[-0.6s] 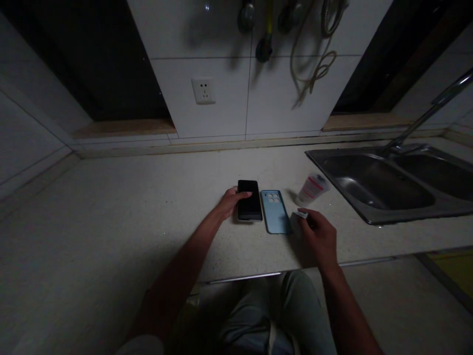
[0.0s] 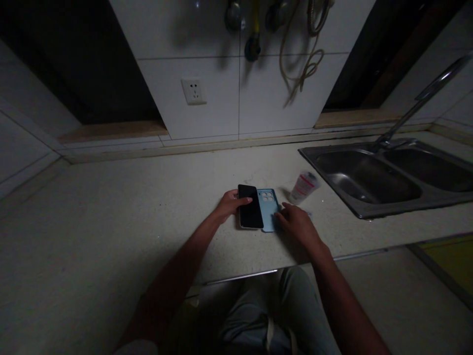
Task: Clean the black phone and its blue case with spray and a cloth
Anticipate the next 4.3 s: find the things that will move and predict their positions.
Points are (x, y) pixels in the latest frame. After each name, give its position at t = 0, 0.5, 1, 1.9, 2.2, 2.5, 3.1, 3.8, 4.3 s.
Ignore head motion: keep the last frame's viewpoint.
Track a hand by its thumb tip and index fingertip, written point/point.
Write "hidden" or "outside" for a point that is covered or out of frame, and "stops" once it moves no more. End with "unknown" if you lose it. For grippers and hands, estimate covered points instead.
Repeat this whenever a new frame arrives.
black smartphone with white back: (250, 206) (245, 205) (243, 202) (247, 200) (246, 198) (243, 196) (245, 196) (247, 206) (242, 210)
blue phone case: (269, 210) (256, 206) (252, 202) (249, 202) (248, 199) (244, 196) (246, 197) (247, 207) (242, 211)
left hand: (254, 200)/(250, 195) (248, 195)/(243, 191) (244, 192)/(241, 189) (242, 185)/(240, 191) (241, 185)/(238, 190) (238, 184)/(232, 191) (237, 183)/(232, 191) (236, 189)/(236, 205) (234, 192)/(231, 203)
right hand: (277, 214)/(277, 208) (258, 206)/(253, 203) (249, 199)/(248, 198) (252, 196)/(248, 194) (251, 196)/(249, 192) (245, 212)/(246, 201) (246, 212)/(247, 203) (252, 203)/(256, 214) (248, 208)/(254, 212)

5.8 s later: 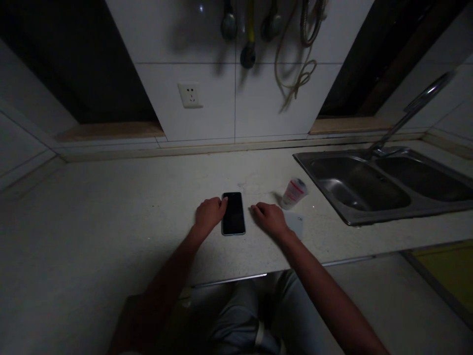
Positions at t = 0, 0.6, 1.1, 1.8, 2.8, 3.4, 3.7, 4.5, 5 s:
black smartphone with white back: (234, 213) (234, 212) (235, 198) (236, 208) (233, 206) (234, 206) (234, 207) (234, 212) (233, 216)
blue phone case: (234, 215) (234, 214) (235, 200) (236, 210) (233, 208) (234, 208) (234, 209) (234, 214) (233, 218)
left hand: (226, 198)/(221, 210) (230, 200)/(223, 204) (228, 191)/(226, 196) (234, 194)/(246, 197) (223, 187)/(243, 194) (222, 188)/(241, 195) (223, 187)/(236, 197) (225, 189)/(227, 193) (228, 197)/(223, 197)
right hand: (252, 207)/(254, 212) (240, 214)/(243, 217) (237, 203)/(240, 194) (252, 195)/(248, 201) (246, 198)/(243, 201) (247, 199)/(243, 201) (246, 201)/(242, 205) (244, 204)/(242, 212) (240, 206)/(241, 210)

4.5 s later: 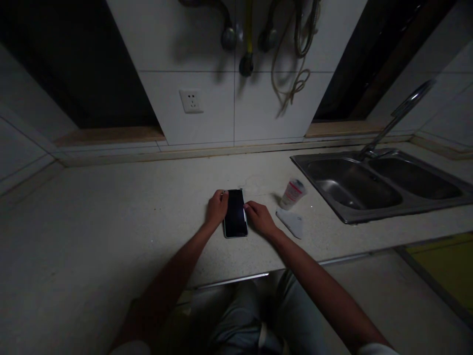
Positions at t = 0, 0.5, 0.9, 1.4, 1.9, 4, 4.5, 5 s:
black smartphone with white back: (235, 213) (235, 217) (235, 218) (234, 218) (235, 217) (226, 207) (228, 207) (232, 198)
blue phone case: (235, 215) (235, 219) (235, 220) (235, 220) (235, 219) (227, 209) (230, 206) (235, 195)
left hand: (226, 191)/(228, 195) (229, 199)/(223, 199) (230, 199)/(224, 201) (230, 200)/(224, 200) (229, 198)/(225, 198) (211, 187)/(214, 194) (219, 188)/(218, 191) unknown
right hand: (245, 205)/(244, 213) (241, 207)/(242, 212) (242, 208)/(242, 212) (242, 208)/(243, 212) (242, 209)/(242, 212) (241, 213)/(232, 214) (239, 218)/(236, 212) (240, 212)/(235, 209)

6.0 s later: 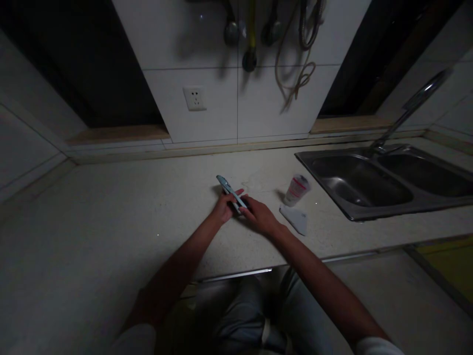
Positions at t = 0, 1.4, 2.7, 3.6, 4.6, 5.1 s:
black smartphone with white back: (231, 195) (229, 198) (218, 200) (215, 198) (213, 205) (213, 205)
blue phone case: (232, 192) (247, 185) (244, 203) stops
cleaner bottle with pink label: (296, 190) (296, 190) (296, 190) (296, 190) (298, 190) (265, 191)
left hand: (236, 201)/(236, 191) (233, 190)/(238, 196) (228, 200)/(212, 191) (224, 196)/(210, 192) (241, 198)/(243, 191) (252, 200)/(246, 187)
right hand: (240, 209)/(237, 202) (256, 198)/(253, 196) (253, 208)/(253, 199) (252, 213)/(249, 205) (289, 193)/(297, 186) (264, 194)/(265, 189)

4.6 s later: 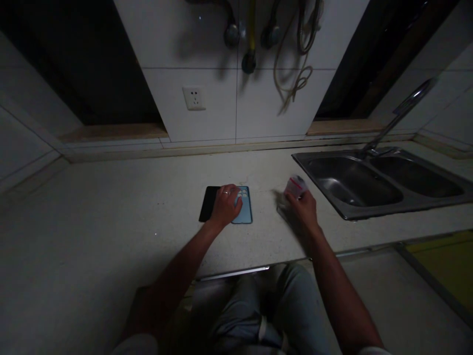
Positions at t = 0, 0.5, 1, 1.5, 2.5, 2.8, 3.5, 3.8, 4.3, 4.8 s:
small pale cleaning cloth: (287, 213) (287, 213) (287, 213) (287, 213) (287, 216) (275, 212) (245, 203) stops
cleaner bottle with pink label: (295, 189) (263, 190) (264, 195) (263, 197) (304, 190) (301, 190) (284, 187) (275, 191) (273, 192) (278, 192)
left hand: (239, 197)/(241, 190) (250, 199)/(245, 186) (258, 209)/(256, 198) (256, 214)/(258, 198) (277, 218)/(279, 215) unknown
right hand: (287, 192)/(294, 186) (262, 193)/(263, 188) (265, 192)/(263, 194) (266, 194)/(264, 197) (315, 184)/(308, 182) (313, 184)/(306, 181) (289, 185)/(290, 182) (274, 191)/(279, 186) (268, 194)/(273, 189) (281, 188)/(283, 185)

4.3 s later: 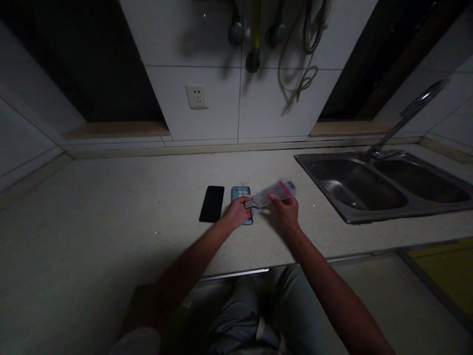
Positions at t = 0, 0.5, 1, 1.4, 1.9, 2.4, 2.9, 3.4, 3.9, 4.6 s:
blue phone case: (242, 199) (242, 199) (242, 199) (242, 199) (242, 199) (242, 199) (242, 199) (242, 199) (242, 199) (253, 210)
small pale cleaning cloth: (249, 205) (249, 203) (249, 208) (251, 214) (254, 210) (255, 208) (248, 196) (246, 193) (250, 189) (252, 193)
cleaner bottle with pink label: (274, 193) (280, 193) (278, 194) (280, 192) (280, 199) (286, 198) (304, 189) stops
left hand: (250, 199)/(253, 198) (250, 197)/(249, 195) (254, 192)/(253, 201) (258, 192)/(255, 207) (266, 201)/(260, 214) (265, 198)/(264, 206) (250, 192)/(251, 189) (239, 185)/(243, 182) (241, 191)/(240, 185) (246, 202)/(246, 194)
right hand: (269, 196)/(275, 190) (282, 189)/(285, 187) (288, 187)/(287, 184) (280, 190)/(283, 185) (271, 202)/(273, 198) (277, 199)/(282, 194) (295, 191)/(303, 188) (260, 200)/(263, 186) (257, 185)/(257, 187) (256, 188)/(259, 192)

